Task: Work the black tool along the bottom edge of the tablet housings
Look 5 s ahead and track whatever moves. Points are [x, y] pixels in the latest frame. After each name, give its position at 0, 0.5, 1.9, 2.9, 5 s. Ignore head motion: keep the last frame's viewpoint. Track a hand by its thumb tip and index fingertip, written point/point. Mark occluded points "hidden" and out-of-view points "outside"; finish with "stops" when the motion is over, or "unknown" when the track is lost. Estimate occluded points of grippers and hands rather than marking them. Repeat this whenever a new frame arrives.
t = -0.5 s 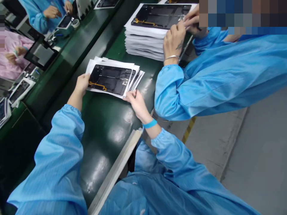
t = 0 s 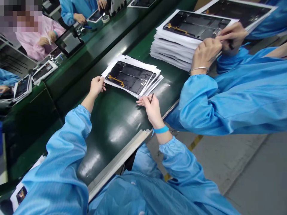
thin black tool: [152, 98] [154, 90] [152, 101] [125, 135] [124, 131]
black tablet housing on white sheet: [130, 77] [130, 76] [110, 122] [110, 122] hidden
black tablet housing on white sheet: hidden hidden [131, 76] [107, 117] hidden
black tablet housing on white sheet: hidden hidden hidden [131, 78] [107, 115]
left hand: [104, 77]/[103, 81] [105, 69]/[106, 73] [107, 75]/[104, 77] unknown
right hand: [141, 93]/[148, 99] [142, 85]/[151, 90] [142, 95]/[147, 103] [115, 133]/[124, 138] [114, 134]/[121, 134]

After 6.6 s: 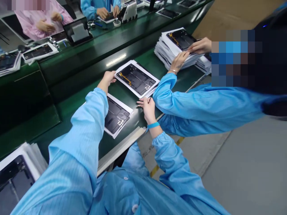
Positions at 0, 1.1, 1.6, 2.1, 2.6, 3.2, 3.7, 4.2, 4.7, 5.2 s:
thin black tool: [149, 100] hidden [122, 131] [148, 104] [151, 95] [151, 92] [151, 101] [152, 108] [133, 124] [127, 125]
black tablet housing on white sheet: [136, 79] [132, 92] [110, 113] [113, 114] [113, 114] [113, 114] [113, 114] [113, 114] [113, 114] hidden
black tablet housing on white sheet: hidden [142, 78] [142, 78] [142, 78] [142, 78] [140, 80] [140, 83] [139, 92] [116, 104] [111, 110]
left hand: [119, 70]/[116, 72] [109, 85]/[110, 86] [91, 105]/[88, 107] [118, 71]/[116, 73] [119, 70]/[116, 70] [122, 70]/[118, 70] [123, 76]/[121, 77] [124, 84]/[122, 85] [96, 102]/[94, 100] [89, 108]/[90, 104]
right hand: [142, 95]/[146, 100] [135, 106]/[145, 111] [113, 132]/[120, 135] [140, 99]/[144, 105] [144, 91]/[148, 96] [144, 93]/[149, 94] [143, 101]/[150, 102] [143, 108]/[151, 109] [124, 124]/[130, 127] [117, 126]/[126, 127]

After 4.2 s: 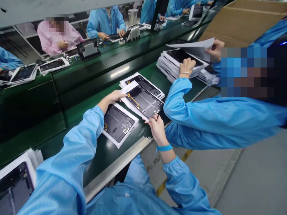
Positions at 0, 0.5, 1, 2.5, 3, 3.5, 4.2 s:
thin black tool: [157, 118] [138, 134] [132, 134] [141, 122] [154, 117] [159, 108] [128, 136]
black tablet housing on white sheet: [143, 102] [123, 113] [117, 118] [119, 118] [119, 118] [119, 118] hidden
black tablet housing on white sheet: [146, 85] [146, 85] [146, 85] [146, 85] [144, 90] [144, 92] [118, 118]
left hand: [128, 94]/[127, 95] [103, 110]/[100, 109] [95, 116]/[95, 112] [119, 83]/[118, 83] [121, 83]/[119, 85] [127, 88]/[125, 90] [94, 111]/[97, 110]
right hand: [148, 117]/[156, 118] [129, 133]/[135, 136] [122, 135]/[130, 136] [138, 120]/[138, 118] [148, 112]/[149, 116] [155, 101]/[157, 109] [123, 136]/[128, 139]

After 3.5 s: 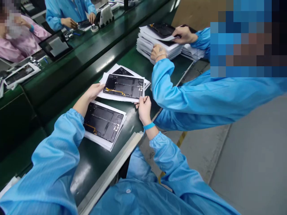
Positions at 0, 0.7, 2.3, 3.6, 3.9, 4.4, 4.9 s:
thin black tool: [145, 100] [116, 139] [127, 131] hidden hidden hidden [103, 195]
black tablet housing on white sheet: [124, 86] [98, 123] [96, 129] [101, 124] stops
black tablet housing on white sheet: [122, 72] [122, 72] [122, 72] [118, 95] [119, 93] [117, 95] outside
stack of tablet housings and sheets: hidden hidden [124, 115] [130, 109] [131, 108] [139, 133] [88, 212]
left hand: [108, 84]/[107, 87] [77, 118]/[79, 117] [87, 142]/[79, 135] [104, 85]/[102, 87] [104, 84]/[103, 85] [73, 116]/[98, 110] outside
right hand: [140, 93]/[144, 101] [110, 141]/[116, 142] [121, 133]/[126, 132] [121, 91]/[125, 91] [123, 89]/[127, 85] [127, 102]/[137, 98] [86, 214]/[107, 193]

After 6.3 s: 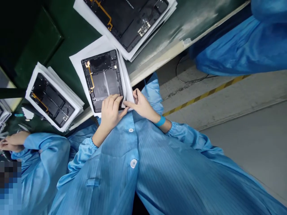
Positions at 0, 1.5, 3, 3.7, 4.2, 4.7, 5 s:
black tablet housing on white sheet: [103, 80] [97, 72] [105, 82] [102, 79] [101, 80] [98, 81] [78, 76]
stack of tablet housings and sheets: [128, 87] [125, 85] [132, 79] [131, 80] [127, 78] [126, 76] [116, 93]
left hand: [128, 106]/[123, 97] [109, 105]/[119, 98] [114, 112]/[115, 112] [125, 113]/[122, 106] [118, 112]/[120, 106] [116, 114]/[116, 112] [80, 99]/[83, 90]
right hand: [122, 101]/[135, 99] [129, 100]/[135, 103] [122, 104]/[137, 97] [122, 100]/[138, 97] [119, 104]/[134, 98] [117, 104]/[133, 99] [126, 103]/[135, 99]

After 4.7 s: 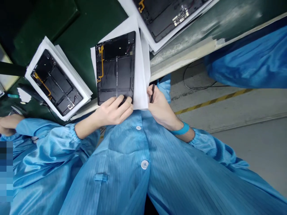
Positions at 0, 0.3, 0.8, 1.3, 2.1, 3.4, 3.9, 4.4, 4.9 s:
thin black tool: [152, 93] [155, 93] [158, 90] [168, 83] [164, 99] [170, 94] [162, 98] [157, 100] [155, 100]
black tablet housing on white sheet: [116, 69] [113, 51] [116, 69] [115, 67] [113, 69] [118, 67] [117, 76] [120, 76] [119, 79]
stack of tablet housings and sheets: [146, 69] [128, 87] [144, 108] [140, 106] [141, 104] [131, 101] [138, 96] [146, 91] [146, 86]
left hand: [130, 108]/[128, 107] [106, 83]/[107, 75] [134, 108]/[132, 103] [127, 100]/[136, 88] [126, 106]/[134, 94] [117, 97]/[133, 78] [123, 106]/[136, 97] [123, 110]/[129, 101] [122, 111]/[131, 101]
right hand: [133, 98]/[151, 95] [140, 99]/[152, 95] [138, 94]/[153, 94] [152, 85]/[162, 90] [148, 99]/[160, 101] [155, 94]/[164, 100] [148, 99]/[159, 102] [141, 103]/[155, 101] [142, 101]/[154, 100]

